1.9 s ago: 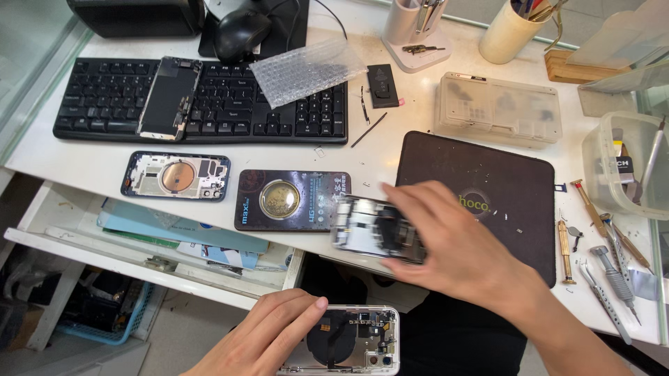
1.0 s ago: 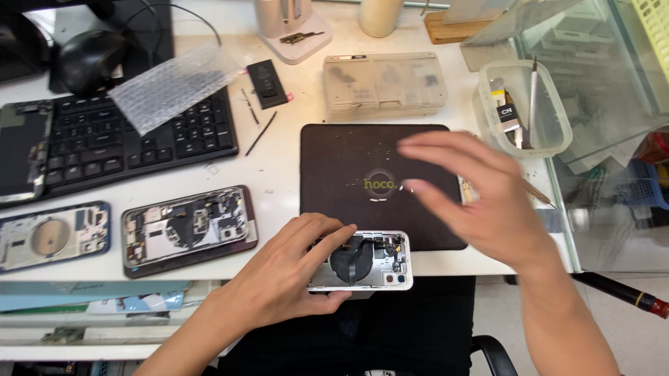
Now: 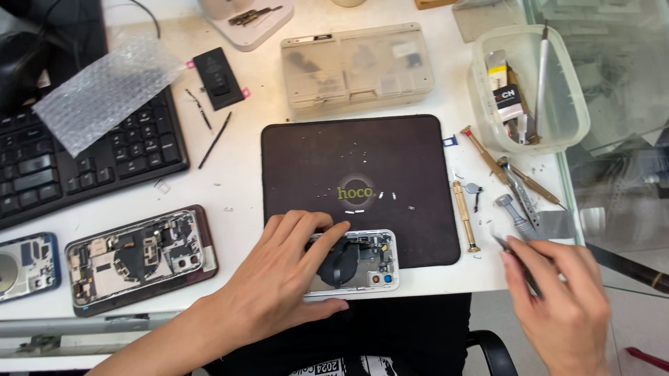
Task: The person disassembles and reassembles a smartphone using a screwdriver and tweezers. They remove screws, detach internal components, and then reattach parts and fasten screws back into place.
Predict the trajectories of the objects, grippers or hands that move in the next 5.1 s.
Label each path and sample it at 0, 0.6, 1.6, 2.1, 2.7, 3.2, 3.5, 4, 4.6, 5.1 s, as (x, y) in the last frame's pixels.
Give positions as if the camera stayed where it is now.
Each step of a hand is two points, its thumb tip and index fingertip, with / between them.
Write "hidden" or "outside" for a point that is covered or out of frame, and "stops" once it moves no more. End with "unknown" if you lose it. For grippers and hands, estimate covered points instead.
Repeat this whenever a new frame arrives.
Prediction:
curved metal tweezers: (525, 272) (429, 298) (505, 270) (521, 245) (500, 237) stops
silver ribbed precision screwdriver: (522, 223) (522, 223) (522, 223) (522, 223) (538, 223) (423, 257) (391, 266) (385, 260) (381, 267) (373, 276)
left hand: (340, 307)/(342, 224) (337, 313)/(339, 235) (332, 308)/(340, 232) (342, 309)/(345, 232) (339, 311)/(340, 235) (342, 306)/(342, 233) (341, 304)/(341, 233) (341, 305)/(341, 233) stops
right hand: (506, 256)/(511, 237) (418, 298)/(407, 283) (488, 250)/(498, 233) (499, 223)/(508, 206) (522, 218)/(535, 193) (429, 257)/(450, 242) (381, 265)/(417, 254) (380, 268)/(397, 262) (374, 275)/(389, 268) (368, 286)/(375, 289)

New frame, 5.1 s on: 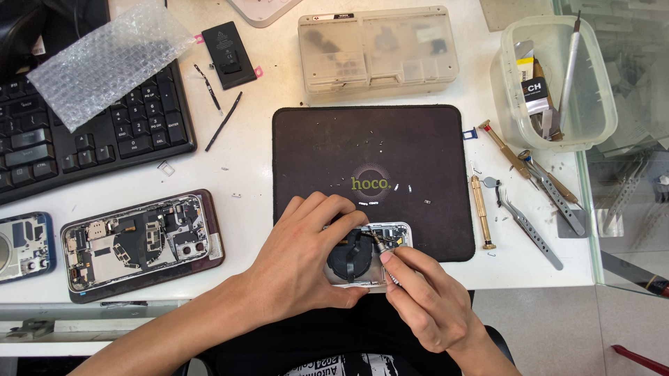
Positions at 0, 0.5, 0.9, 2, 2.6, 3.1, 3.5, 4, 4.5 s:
silver ribbed precision screwdriver: (390, 267) (387, 265) (384, 266) (437, 224) (371, 246) (358, 255) (369, 243) (352, 244) (435, 237)
left hand: (357, 298)/(361, 227) (356, 297)/(362, 227) (354, 298)/(361, 228) (355, 301)/(361, 237) (355, 301)/(354, 236) (353, 303)/(351, 219) (354, 302)/(348, 210) (353, 303)/(345, 196) (354, 305)/(352, 206)
right hand: (384, 277)/(393, 280) (383, 281)/(388, 288) (378, 273)/(385, 273) (419, 218)/(409, 194) (382, 239)/(374, 227) (378, 241)/(382, 233) (383, 238)/(375, 228) (378, 243)/(378, 221) (435, 246)/(428, 222)

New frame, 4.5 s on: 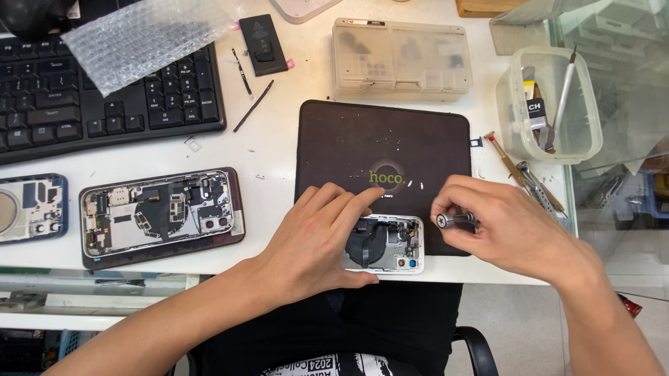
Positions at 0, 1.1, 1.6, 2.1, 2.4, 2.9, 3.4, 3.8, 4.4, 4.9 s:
silver ribbed precision screwdriver: (456, 221) (459, 252) (420, 253) (415, 262) (414, 265) (415, 260) (472, 197) (416, 210) (391, 207) (468, 201)
left hand: (368, 284)/(378, 190) (385, 273)/(391, 211) (385, 277)/(393, 213) (384, 277)/(392, 214) (388, 278)/(392, 214) (385, 277)/(391, 216) (383, 283)/(389, 189) (382, 284)/(383, 192) stops
right hand: (445, 236)/(440, 214) (435, 240)/(487, 244) (402, 249)/(430, 258) (398, 251)/(417, 265) (398, 257)/(412, 267) (401, 251)/(419, 262) (448, 216)/(451, 177) (399, 218)/(396, 203) (397, 218)/(406, 205) (448, 211)/(448, 198)

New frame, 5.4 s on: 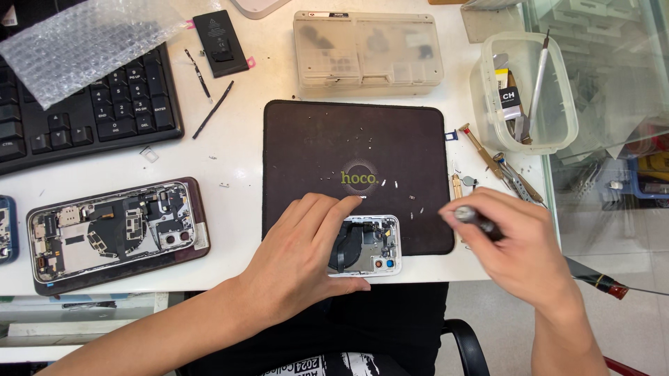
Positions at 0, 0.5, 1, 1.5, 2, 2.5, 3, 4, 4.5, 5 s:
silver ribbed precision screwdriver: (478, 220) (440, 217) (412, 227) (406, 233) (407, 244) (400, 249) (397, 251) (411, 250) (402, 258) (404, 257)
right hand: (457, 219)/(452, 209) (433, 221)/(441, 201) (396, 233)/(426, 217) (391, 236)/(423, 228) (388, 243)/(424, 241) (380, 246)/(415, 247) (377, 249)/(409, 248) (389, 247)/(425, 250) (383, 254)/(418, 258) (382, 254)/(418, 258)

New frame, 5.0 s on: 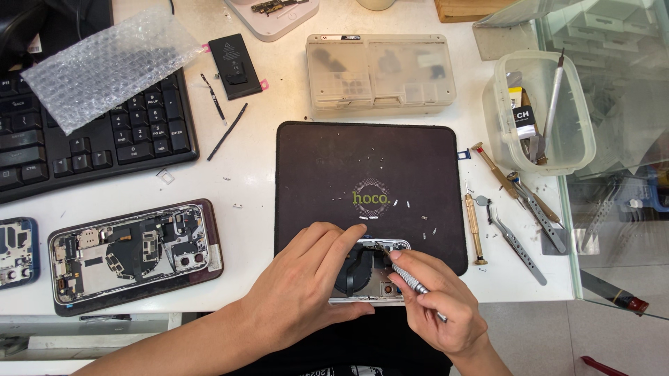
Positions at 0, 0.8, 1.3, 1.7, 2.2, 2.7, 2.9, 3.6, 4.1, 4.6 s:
white phone housing with black charging coil: (352, 269) (351, 270) (352, 269) (351, 268) (351, 270) (347, 272) (344, 275) (309, 293) (317, 282) (347, 258)
silver ribbed precision screwdriver: (413, 283) (396, 288) (404, 291) (403, 290) (401, 288) (447, 278) (492, 268) (389, 239) (386, 244) (480, 270)
left hand: (366, 316)/(361, 230) (363, 318)/(362, 230) (364, 316)/(361, 228) (363, 316)/(362, 228) (364, 317)/(361, 229) (359, 315)/(361, 230) (352, 320)/(357, 232) (321, 344)/(315, 253) (332, 334)/(326, 241) (358, 304)/(355, 217)
right hand: (391, 278)/(426, 284) (384, 284)/(411, 298) (385, 284)/(413, 296) (384, 284)/(413, 296) (381, 281)/(410, 291) (427, 271)/(466, 275) (487, 265)/(535, 226) (380, 239)/(373, 228) (376, 243)/(377, 234) (449, 250)/(455, 240)

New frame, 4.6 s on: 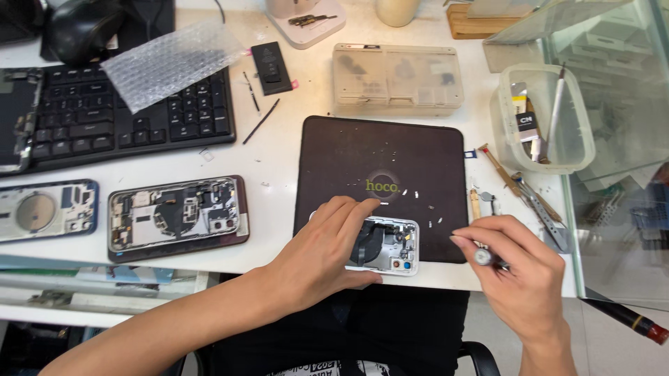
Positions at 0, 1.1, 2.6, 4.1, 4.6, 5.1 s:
opened phone chassis with logic board: (174, 214) (181, 212) (331, 323) (365, 338) (359, 344) (359, 347)
silver ribbed precision screwdriver: (488, 257) (473, 261) (494, 271) (441, 325) (430, 331) (435, 350)
left hand: (374, 283)/(375, 201) (181, 245)/(168, 177) (299, 313)/(319, 267) (348, 365)/(373, 334) (348, 368)/(378, 349) (351, 374)/(382, 354)
right hand: (459, 238)/(465, 229) (454, 247)/(460, 239) (468, 255)/(470, 240) (401, 323)/(396, 310) (396, 332)/(386, 317) (394, 335)/(387, 321)

